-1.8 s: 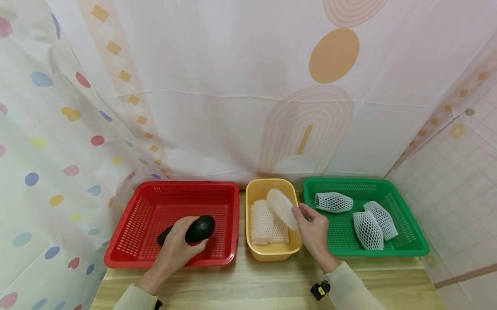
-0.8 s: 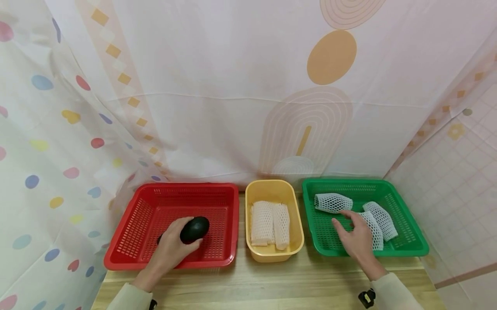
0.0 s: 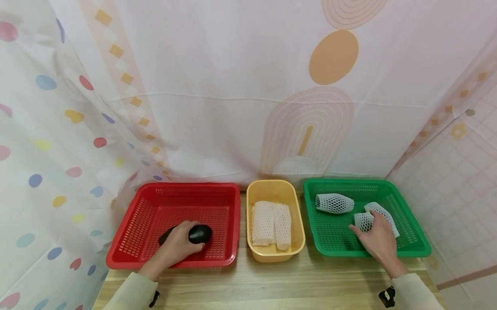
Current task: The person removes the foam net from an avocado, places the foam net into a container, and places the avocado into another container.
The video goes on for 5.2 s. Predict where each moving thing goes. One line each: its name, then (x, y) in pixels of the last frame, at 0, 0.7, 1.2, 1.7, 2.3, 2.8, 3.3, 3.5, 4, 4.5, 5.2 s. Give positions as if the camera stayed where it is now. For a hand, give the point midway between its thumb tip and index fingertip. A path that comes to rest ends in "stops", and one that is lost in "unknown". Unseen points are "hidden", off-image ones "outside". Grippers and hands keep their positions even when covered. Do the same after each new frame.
dark green avocado: (197, 234) (196, 238) (196, 239) (196, 240) (193, 242) stops
dark green avocado: (365, 225) (366, 226) (366, 226) (364, 224) (365, 220) (365, 214) (364, 213) (362, 215) (355, 220) (347, 229) (332, 242)
white foam net: (364, 222) (365, 224) (364, 223) (362, 222) (362, 216) (363, 211) (361, 210) (359, 212) (351, 217) (344, 225) (329, 238)
left hand: (191, 232) (191, 237) (191, 239) (190, 239) (188, 237) (190, 228) (192, 226) (193, 226) (202, 231) (212, 240) (224, 251)
right hand: (348, 217) (354, 225) (352, 232) (356, 228) (355, 223) (356, 215) (351, 213) (348, 215) (339, 220) (332, 226) (317, 239)

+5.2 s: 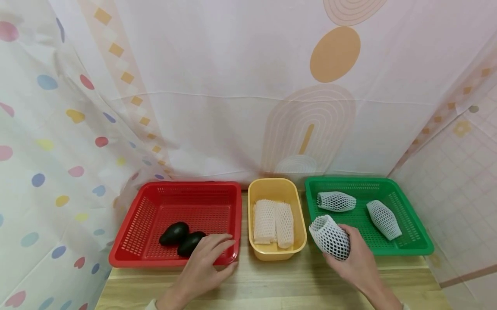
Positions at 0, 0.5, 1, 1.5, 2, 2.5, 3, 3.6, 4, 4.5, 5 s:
dark green avocado: (334, 241) (317, 257) (303, 271) (293, 280) (283, 283) (280, 284) (279, 284) (278, 282) (273, 283) (269, 284) (268, 285)
white foam net: (330, 238) (313, 254) (298, 269) (289, 278) (279, 283) (276, 284) (278, 284) (278, 282) (278, 283) (276, 284) (274, 285)
left hand: (226, 250) (232, 256) (241, 265) (245, 275) (249, 280) (252, 282) (254, 280) (257, 281) (254, 282) (256, 283) (260, 286)
right hand: (319, 238) (304, 253) (290, 267) (280, 277) (273, 279) (267, 280) stops

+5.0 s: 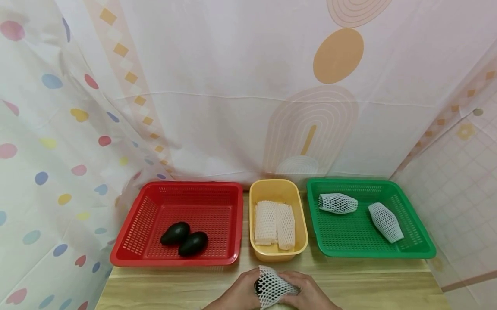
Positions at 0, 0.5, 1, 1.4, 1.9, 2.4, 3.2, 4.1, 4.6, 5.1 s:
dark green avocado: (269, 286) (266, 285) (263, 285) (259, 284) (256, 283) (253, 280) (237, 257) (222, 236) (215, 231) (214, 231)
white foam net: (275, 287) (276, 287) (276, 286) (282, 284) (292, 282) (294, 277) (293, 246) (291, 211) (286, 201) (276, 216)
left hand: (261, 287) (254, 285) (251, 283) (249, 283) (247, 283) (242, 281) (226, 258) (212, 237) (207, 230) (205, 230)
right hand: (264, 284) (269, 284) (272, 284) (279, 282) (290, 281) (293, 275) (292, 246) (286, 212) (280, 202) (273, 206)

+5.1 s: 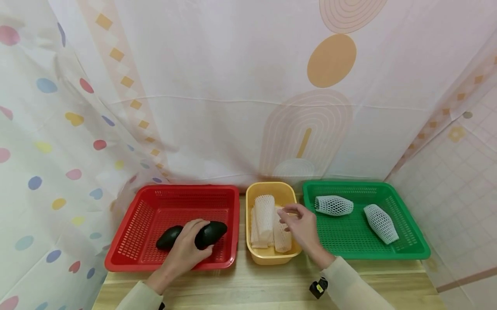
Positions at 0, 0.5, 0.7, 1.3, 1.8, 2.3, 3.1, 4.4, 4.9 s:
dark green avocado: (210, 234) (209, 233) (208, 232) (209, 232) (211, 233) (214, 235) (215, 236) (216, 236) (222, 247)
dark green avocado: (381, 223) (381, 223) (381, 223) (381, 223) (381, 223) (381, 223) (378, 219) (377, 217) (380, 210)
white foam net: (381, 223) (381, 223) (381, 223) (381, 223) (381, 223) (381, 223) (379, 216) (379, 215) (383, 209)
left hand: (201, 233) (200, 231) (200, 230) (200, 231) (202, 232) (204, 234) (205, 236) (203, 233) (200, 223)
right hand: (269, 208) (294, 209) (306, 208) (333, 206) (347, 206) (353, 210) (363, 220) (364, 215) (363, 207)

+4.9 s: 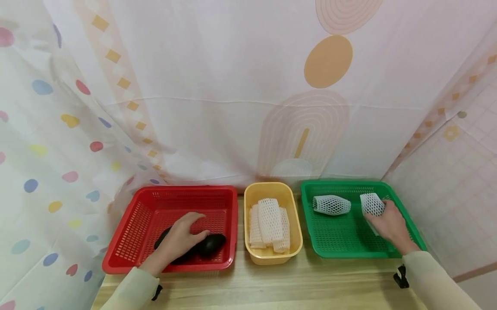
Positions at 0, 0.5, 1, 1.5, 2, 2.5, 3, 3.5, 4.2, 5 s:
dark green avocado: (374, 209) (375, 212) (367, 217) (350, 224) (334, 237) (320, 258) (307, 274) (297, 280) (282, 288) (277, 288)
white foam net: (373, 208) (374, 211) (366, 217) (349, 223) (334, 234) (320, 256) (305, 273) (295, 279) (281, 287) (278, 289)
left hand: (198, 223) (200, 222) (204, 227) (211, 234) (222, 244) (232, 257) (244, 272) (248, 280) (254, 283) (255, 288)
right hand: (361, 206) (359, 208) (350, 212) (333, 219) (318, 232) (303, 253) (291, 269) (282, 277) (269, 284) (264, 285)

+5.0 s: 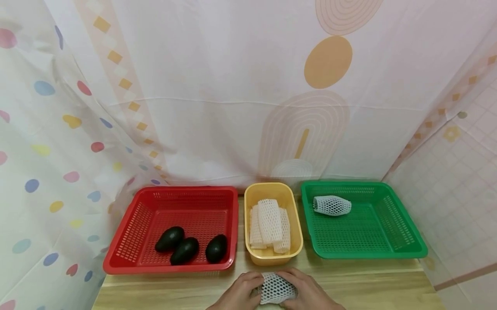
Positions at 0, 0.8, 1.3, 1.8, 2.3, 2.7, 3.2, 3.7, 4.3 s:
dark green avocado: (276, 288) (269, 290) (267, 291) (263, 292) (259, 293) (256, 294) (254, 292) (246, 284) (228, 256)
white foam net: (277, 288) (274, 290) (274, 290) (275, 290) (279, 289) (287, 287) (293, 279) (298, 270) (300, 254)
left hand: (255, 288) (258, 291) (261, 293) (256, 291) (251, 292) (250, 293) (247, 290) (237, 284) (218, 256)
right hand: (264, 285) (264, 286) (262, 287) (269, 286) (276, 283) (283, 281) (291, 277) (297, 270) (299, 255)

